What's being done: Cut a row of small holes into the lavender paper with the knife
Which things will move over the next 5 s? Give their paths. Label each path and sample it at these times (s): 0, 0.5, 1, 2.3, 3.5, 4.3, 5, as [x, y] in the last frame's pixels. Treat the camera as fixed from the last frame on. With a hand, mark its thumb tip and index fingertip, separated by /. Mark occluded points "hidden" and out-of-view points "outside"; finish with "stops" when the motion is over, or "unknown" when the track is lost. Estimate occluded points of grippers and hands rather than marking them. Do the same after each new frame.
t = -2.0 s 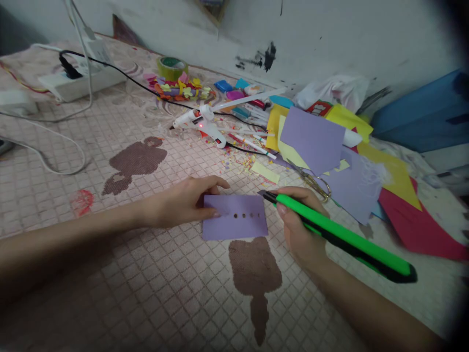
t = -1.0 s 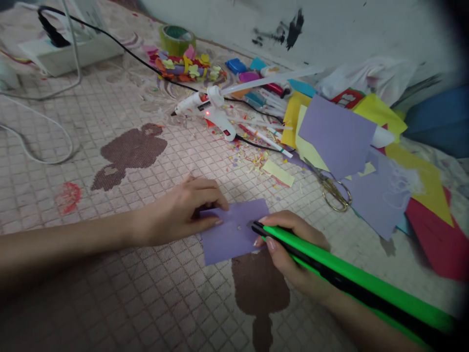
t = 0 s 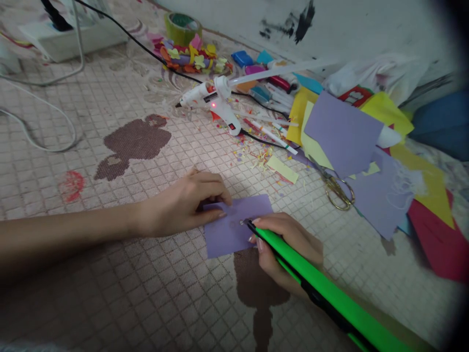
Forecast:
green and black utility knife: [330, 291] [349, 255] [351, 269] [342, 261] [338, 252] [337, 260] [335, 263]
left hand: [222, 211]/[229, 210] [223, 210]/[229, 211] [233, 213]/[242, 204] [232, 237]/[242, 207] [233, 220]/[241, 205] [226, 225]/[230, 218] [226, 226]/[228, 218]
right hand: [259, 241]/[253, 226] [272, 224]/[269, 211] [267, 230]/[263, 214] [262, 229]/[251, 221] [260, 230]/[252, 222] [260, 233]/[250, 225] [259, 231]/[247, 226]

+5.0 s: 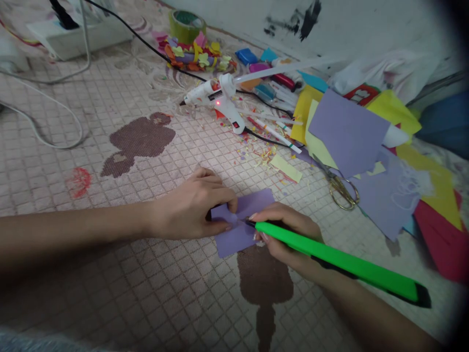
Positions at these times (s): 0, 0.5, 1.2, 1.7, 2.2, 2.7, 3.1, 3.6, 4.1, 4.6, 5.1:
green and black utility knife: [340, 262] [353, 259] [348, 276] [347, 278] [348, 283] [342, 250] [355, 265] [353, 279] [347, 280] [347, 291] [359, 271]
left hand: [230, 224]/[232, 216] [230, 223]/[233, 215] [228, 227]/[231, 223] [227, 226]/[230, 224] [227, 225]/[230, 224] [245, 208]/[244, 215] [236, 209]/[238, 212] [227, 237]/[245, 216] [228, 240]/[245, 216] [229, 235]/[245, 215] [233, 223]/[248, 207]
right hand: [263, 229]/[251, 224] [270, 228]/[263, 220] [264, 235]/[256, 229] [264, 236]/[254, 230] [259, 238]/[250, 230] [267, 231]/[260, 222] [271, 233]/[265, 222] [265, 238]/[256, 230] [262, 238]/[253, 231] [259, 240]/[250, 233] [274, 231]/[268, 222]

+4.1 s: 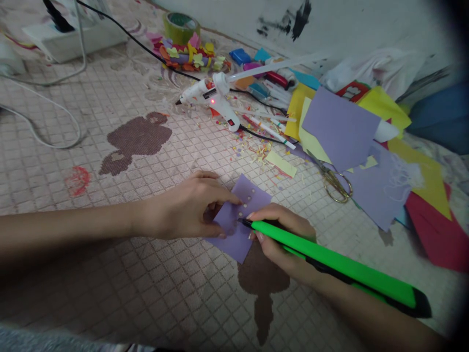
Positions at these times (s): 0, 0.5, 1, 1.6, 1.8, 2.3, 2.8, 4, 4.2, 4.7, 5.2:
green and black utility knife: [337, 264] [337, 273] [347, 254] [338, 258] [337, 259] [335, 259] [338, 246] [343, 256] [341, 257] [340, 257] [344, 246]
left hand: [226, 234]/[242, 210] [226, 229]/[241, 210] [230, 217]/[244, 201] [228, 225]/[244, 205] [229, 225]/[244, 205] [229, 227]/[243, 206] [226, 215]/[241, 205] [227, 215]/[232, 208] stops
right hand: [257, 230]/[249, 223] [255, 232]/[246, 225] [268, 222]/[262, 214] [261, 225]/[253, 218] [261, 226]/[253, 219] [260, 226]/[251, 219] [263, 222]/[257, 215] [262, 229]/[253, 225] [262, 230]/[253, 225] [261, 229]/[251, 225] [268, 223]/[263, 213]

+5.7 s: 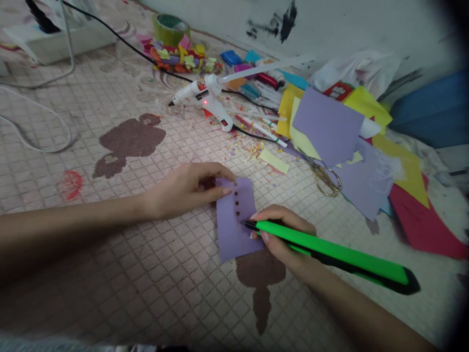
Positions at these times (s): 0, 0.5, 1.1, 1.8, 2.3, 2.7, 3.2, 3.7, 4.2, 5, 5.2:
small lavender paper with holes: [238, 219] [235, 223] [234, 223] [233, 223] [236, 222] [235, 227] [235, 226] [235, 226] [236, 227] [236, 225] [226, 228]
green and black utility knife: [333, 253] [329, 250] [331, 245] [329, 247] [339, 255] [344, 260] [338, 264] [338, 263] [342, 253] [341, 247] [344, 257]
left hand: [230, 195]/[234, 187] [220, 208]/[227, 197] [224, 241]/[254, 208] [225, 243]/[255, 210] [227, 242]/[254, 211] [230, 242]/[250, 211] [231, 243]/[248, 210] [231, 242]/[250, 210] [232, 244]/[250, 210] [244, 212]/[249, 201] [245, 204]/[234, 200]
right hand: [261, 228]/[253, 223] [258, 234]/[251, 225] [258, 229]/[249, 224] [256, 227]/[248, 225] [260, 229]/[254, 227] [264, 231]/[257, 229] [260, 230]/[252, 228] [260, 232]/[251, 228] [264, 226]/[259, 223] [269, 224]/[267, 220] [266, 230]/[260, 225]

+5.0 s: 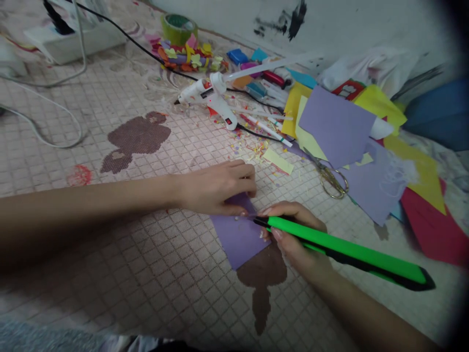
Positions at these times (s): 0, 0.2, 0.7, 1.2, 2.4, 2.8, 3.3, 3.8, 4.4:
small lavender paper with holes: [237, 224] [226, 226] stops
green and black utility knife: [344, 250] [346, 260] [338, 274] [330, 270] [328, 260] [327, 262] [325, 264] [336, 266] [330, 271]
left hand: [245, 211]/[251, 201] [246, 203]/[235, 199] [227, 247]/[246, 219] [226, 246]/[245, 219] [224, 247]/[243, 219] [226, 247]/[245, 220] [226, 247]/[244, 221] [226, 246]/[244, 217] [226, 245]/[236, 214]
right hand: [270, 224]/[268, 220] [266, 230]/[261, 224] [258, 239]/[247, 234] [253, 237]/[242, 232] [252, 233]/[245, 231] [252, 235]/[243, 231] [254, 236]/[243, 234] [256, 234]/[249, 232] [253, 237]/[242, 232]

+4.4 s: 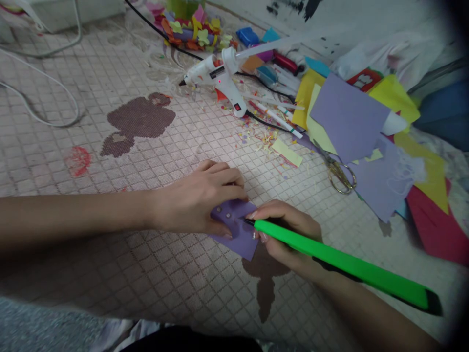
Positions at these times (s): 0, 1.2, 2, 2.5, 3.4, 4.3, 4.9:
small lavender paper with holes: [230, 218] [230, 217] [230, 218] [231, 219] [223, 224] stops
green and black utility knife: [344, 264] [345, 258] [343, 267] [349, 257] [338, 265] [334, 264] [338, 263]
left hand: [232, 235]/[243, 205] [231, 237]/[243, 205] [229, 235]/[243, 205] [230, 234]/[244, 204] [221, 217]/[237, 202] stops
right hand: [261, 228]/[251, 222] [260, 227]/[253, 223] [259, 230]/[250, 223] [265, 220]/[261, 219] [256, 230]/[248, 220] stops

